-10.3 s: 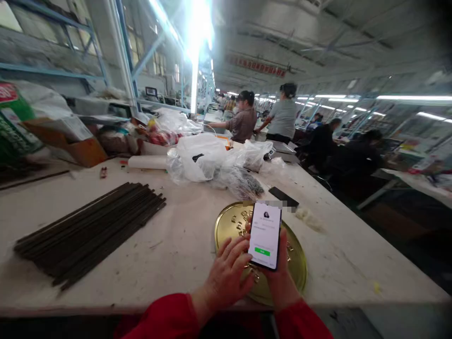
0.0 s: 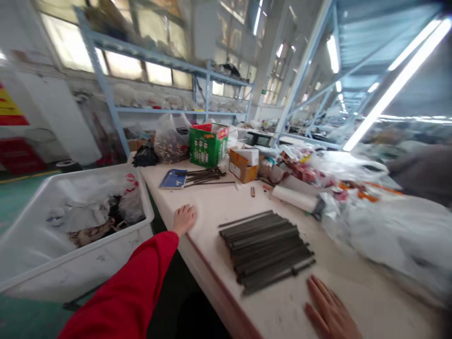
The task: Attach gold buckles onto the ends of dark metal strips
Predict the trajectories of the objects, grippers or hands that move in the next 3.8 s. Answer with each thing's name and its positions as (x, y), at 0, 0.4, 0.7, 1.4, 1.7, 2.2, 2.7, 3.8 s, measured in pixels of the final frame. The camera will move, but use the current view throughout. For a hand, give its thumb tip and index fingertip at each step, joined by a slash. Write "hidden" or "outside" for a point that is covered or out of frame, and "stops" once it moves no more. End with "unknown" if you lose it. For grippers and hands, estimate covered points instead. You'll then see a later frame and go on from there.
left hand: (194, 214)/(195, 207) (203, 236)/(205, 225) (219, 288)/(222, 264) outside outside outside outside outside
right hand: (309, 307)/(307, 281) outside/(285, 304) outside unknown

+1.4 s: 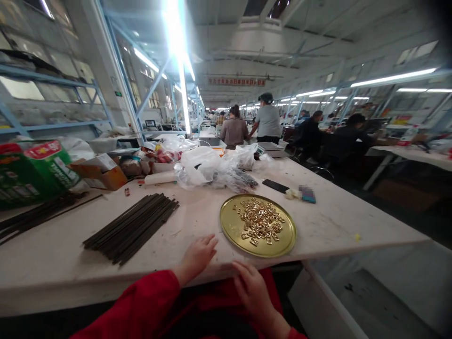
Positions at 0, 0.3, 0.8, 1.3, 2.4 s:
round gold tray of buckles: (258, 225) (257, 226) (235, 226) stops
left hand: (214, 251)/(219, 243) (242, 252)/(239, 247) (213, 250)/(209, 247) (209, 250)/(204, 246) (223, 210)/(224, 206)
right hand: (238, 279)/(230, 266) (274, 269)/(270, 257) (265, 242)/(265, 232) (247, 210)/(249, 206) (222, 213)/(218, 207)

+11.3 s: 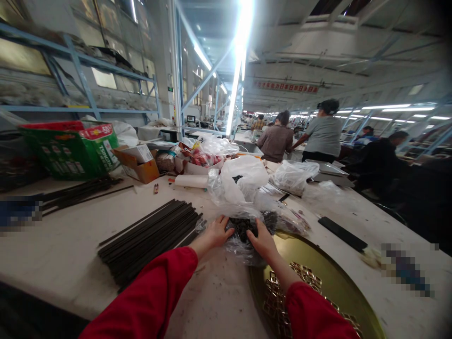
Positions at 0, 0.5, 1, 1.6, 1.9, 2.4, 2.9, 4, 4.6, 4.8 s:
dark strip with loop: hidden hidden (180, 252) (219, 328) (221, 328) outside outside outside outside outside
left hand: (233, 231)/(229, 218) (234, 258)/(235, 242) (177, 257)/(177, 255) (211, 338)/(218, 328) (214, 338)/(220, 327) outside outside outside outside outside
right hand: (250, 232)/(255, 220) (247, 257)/(247, 238) (236, 265)/(235, 248) (241, 306)/(233, 304) (243, 319)/(241, 305) (244, 315)/(243, 307) (241, 316)/(240, 310) (241, 329)/(239, 332) outside outside

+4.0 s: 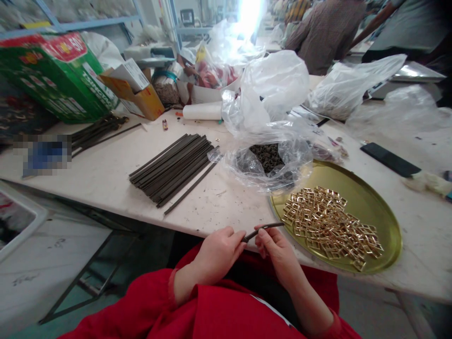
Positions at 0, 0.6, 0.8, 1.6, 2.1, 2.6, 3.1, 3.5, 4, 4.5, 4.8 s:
dark strip with loop: (245, 239) (242, 249) (241, 249) (247, 248) (250, 244) (255, 234) (253, 237) (250, 228) (247, 228) stops
small gold buckle: hidden hidden hidden hidden hidden hidden (297, 227) (264, 234) (258, 236) (256, 242) (255, 240)
left hand: (243, 244)/(244, 241) (249, 256)/(249, 242) (247, 255)/(246, 246) (247, 251)/(245, 260) (253, 250)/(252, 259) (254, 240)/(256, 248) (254, 241)/(258, 249) (263, 232)/(258, 236) (254, 233)/(252, 239) stops
right hand: (261, 229)/(258, 231) (262, 243)/(259, 239) (259, 243)/(257, 240) (267, 240)/(261, 238) (254, 242)/(252, 247) (306, 224)/(306, 224) (302, 225)/(303, 229) (265, 233)/(265, 234) (259, 237)/(256, 233) stops

